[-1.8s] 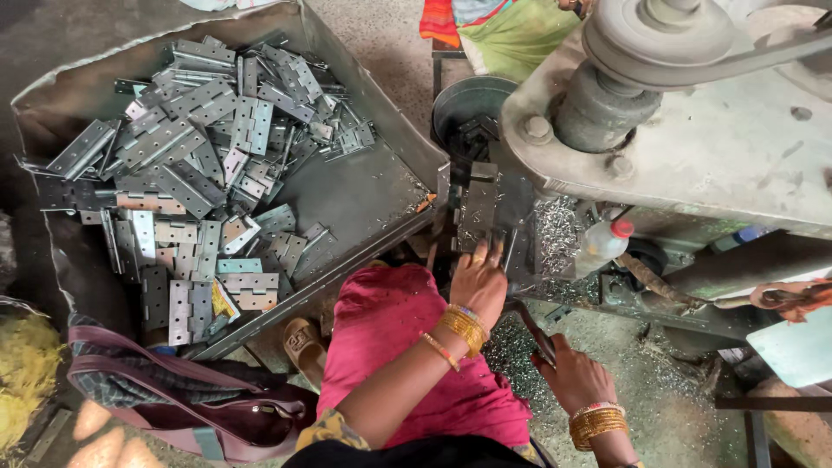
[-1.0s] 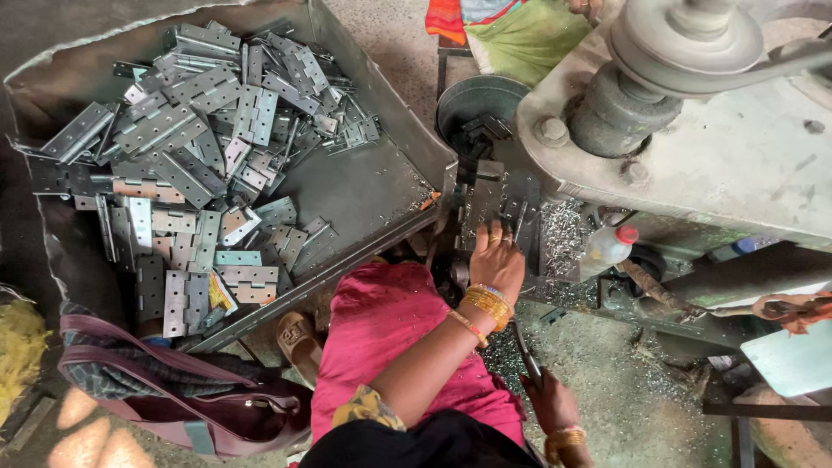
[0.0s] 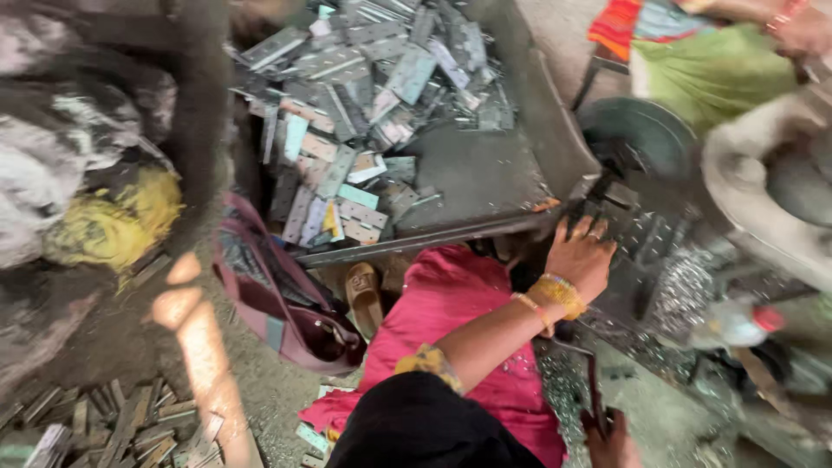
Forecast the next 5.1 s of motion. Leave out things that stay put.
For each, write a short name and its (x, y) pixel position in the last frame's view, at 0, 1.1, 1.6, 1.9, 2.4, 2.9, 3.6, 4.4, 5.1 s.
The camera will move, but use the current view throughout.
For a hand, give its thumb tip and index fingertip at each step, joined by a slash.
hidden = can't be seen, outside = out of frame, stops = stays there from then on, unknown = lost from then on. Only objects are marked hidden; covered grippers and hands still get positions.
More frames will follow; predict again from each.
dark metal lever handle: (595, 396) hidden (611, 387) (611, 387) (611, 387) (611, 387) (624, 383) (603, 403) (587, 396)
steel hinge: hidden (479, 133) (483, 154) (481, 145) (484, 202) (465, 209) (640, 289) (636, 280) (639, 250)
left hand: (597, 263)/(601, 247) (512, 149)/(503, 138) (471, 196)/(468, 183) (489, 173)/(477, 154) (456, 212)/(465, 197) (443, 206)/(451, 195) (617, 309)/(619, 300) (625, 299)/(620, 288) (627, 283)/(621, 269)

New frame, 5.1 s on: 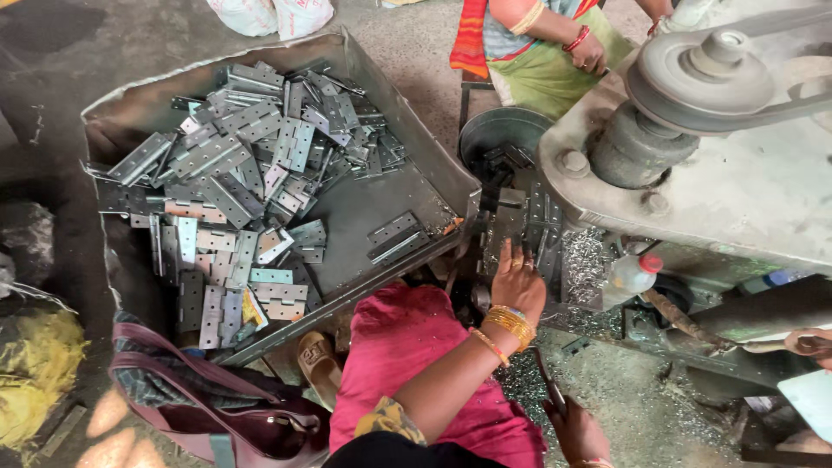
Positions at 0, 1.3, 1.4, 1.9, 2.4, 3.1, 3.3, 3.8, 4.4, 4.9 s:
dark metal lever handle: (550, 385) (557, 384) (578, 388) (567, 365) (580, 367) (571, 368) (565, 375) (550, 389) (553, 386) (565, 380)
steel hinge: (538, 243) (546, 227) (570, 239) (553, 247) hidden hidden hidden hidden hidden hidden
steel hinge: hidden hidden hidden hidden (559, 265) (545, 275) (546, 261) (539, 250) (541, 238) (549, 230)
left hand: (538, 275)/(531, 263) (548, 265)/(542, 254) (549, 266)/(543, 255) (540, 289)/(534, 272) (566, 307)/(563, 293) (538, 292)/(537, 276) (535, 286)/(531, 273) (535, 281)/(532, 267) (527, 274)/(526, 261) (464, 261)/(460, 243)
right hand: (552, 398)/(561, 405) (558, 400)/(571, 407) (563, 385)/(574, 388) (575, 357)/(586, 352) (575, 365)/(587, 353) (564, 391)/(585, 384) (555, 397)/(570, 397) (546, 404)/(558, 409) (548, 404)/(558, 410) (550, 380)/(559, 379)

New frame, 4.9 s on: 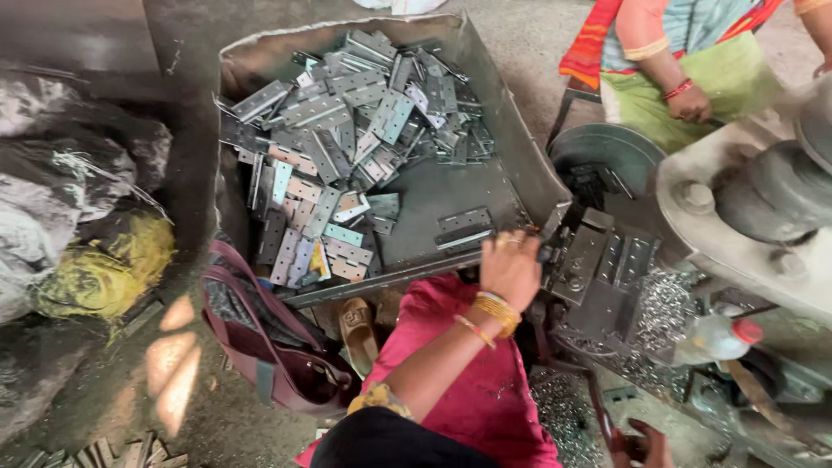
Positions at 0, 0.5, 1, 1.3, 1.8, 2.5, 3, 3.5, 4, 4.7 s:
dark metal lever handle: (603, 416) (603, 416) (624, 406) (618, 395) (610, 415) (592, 424) (607, 406) (628, 398) (609, 403) (596, 425)
steel hinge: (464, 237) (483, 240) (625, 299) (623, 290) (632, 277) (632, 262) (635, 252) hidden hidden hidden
steel hinge: hidden hidden hidden hidden hidden hidden hidden (648, 281) (632, 280) (624, 283)
left hand: (533, 264)/(533, 245) (468, 245)/(473, 239) (606, 318)/(610, 304) (601, 324)/(593, 316) (599, 313)/(599, 305) (609, 286)/(619, 269) (604, 295)/(609, 278) (635, 313)/(633, 307) (603, 314)/(597, 313) (594, 314)/(594, 304)
right hand: (587, 410)/(597, 412) (620, 386)/(626, 384) (634, 430)/(653, 409) (620, 424)/(638, 406) (588, 443)/(598, 454) (583, 442)/(593, 447) (612, 429)/(624, 422) (647, 403)/(659, 400) (613, 428)/(625, 424) (586, 443)/(597, 454)

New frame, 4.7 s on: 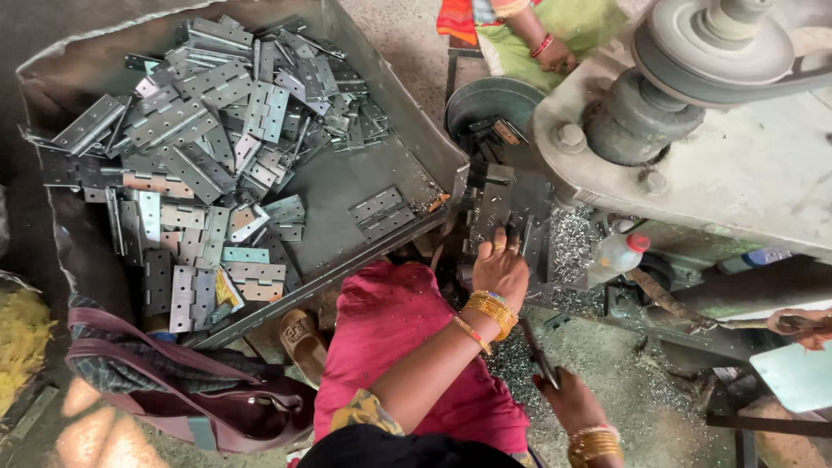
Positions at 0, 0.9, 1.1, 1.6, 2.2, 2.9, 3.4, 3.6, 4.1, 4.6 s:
dark metal lever handle: (539, 358) (536, 348) (528, 358) (557, 336) (557, 336) (544, 337) (533, 357) (539, 350) (536, 348) (527, 357)
steel hinge: (525, 234) (519, 204) (512, 202) (530, 196) (530, 196) (530, 196) (530, 196) hidden hidden hidden
steel hinge: (382, 213) (382, 213) (382, 213) (377, 211) (422, 201) (530, 228) (526, 214) (529, 213) (527, 200) (522, 193)
left hand: (513, 262)/(511, 253) (508, 250)/(508, 233) (505, 240)/(505, 219) (367, 199)/(366, 195) (411, 213)/(408, 193) (520, 256)/(517, 252) (515, 250)/(513, 244) (510, 243)/(514, 225) (512, 244)/(513, 231) (513, 231)/(514, 213)
right hand: (535, 377)/(546, 382) (532, 378)/(544, 383) (522, 377)/(533, 380) (589, 324)/(603, 318) (577, 324)/(591, 314) (549, 357)/(561, 356) (532, 367)/(544, 375) (534, 372)/(545, 380) (532, 375)/(546, 383) (525, 368)/(537, 365)

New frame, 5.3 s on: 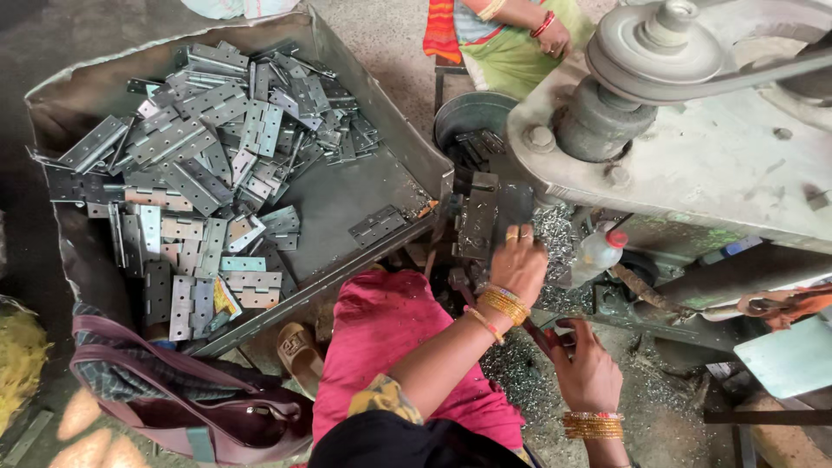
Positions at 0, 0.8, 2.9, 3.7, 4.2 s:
dark metal lever handle: (541, 338) (519, 363) (539, 335) stops
steel hinge: (523, 234) (502, 240) (522, 206) stops
steel hinge: (377, 226) (377, 226) (381, 235) (441, 219) (523, 245)
left hand: (532, 260)/(532, 251) (498, 267)/(496, 257) (368, 237)/(361, 232) (425, 238)/(427, 221) (515, 276)/(510, 269)
right hand: (555, 341)/(567, 323) (519, 381)/(531, 385) (543, 328)/(555, 320) (559, 332)/(571, 321) (553, 354)/(563, 349)

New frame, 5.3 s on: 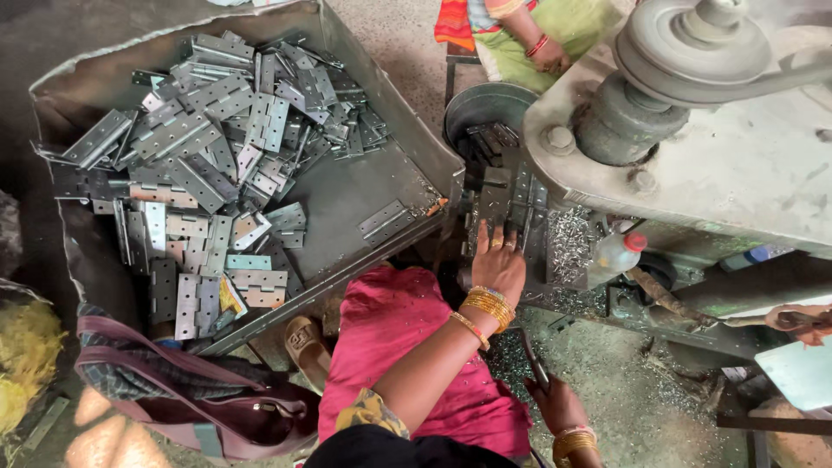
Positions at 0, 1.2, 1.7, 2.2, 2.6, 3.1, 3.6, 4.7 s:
dark metal lever handle: (536, 365) (548, 338) (550, 342) (536, 360) (528, 363) (531, 371) (543, 377) (539, 335)
steel hinge: hidden (536, 278) (522, 254) (518, 235) (514, 224) stops
steel hinge: (386, 222) (386, 222) (386, 222) (386, 222) (386, 222) (386, 222) (386, 222) (496, 258)
left hand: (514, 253)/(514, 241) (520, 304)/(522, 288) (508, 283)/(506, 280) (510, 260)/(506, 253) (513, 256)/(511, 247) (505, 259)/(506, 250) (475, 251)/(468, 238) (476, 259)/(473, 228)
right hand: (529, 377)/(541, 381) (555, 363)/(570, 348) (543, 364)/(565, 356) (528, 380)/(540, 380) (523, 376)/(536, 380) (524, 384)/(536, 387) (545, 391)/(560, 375) (548, 343)/(558, 328)

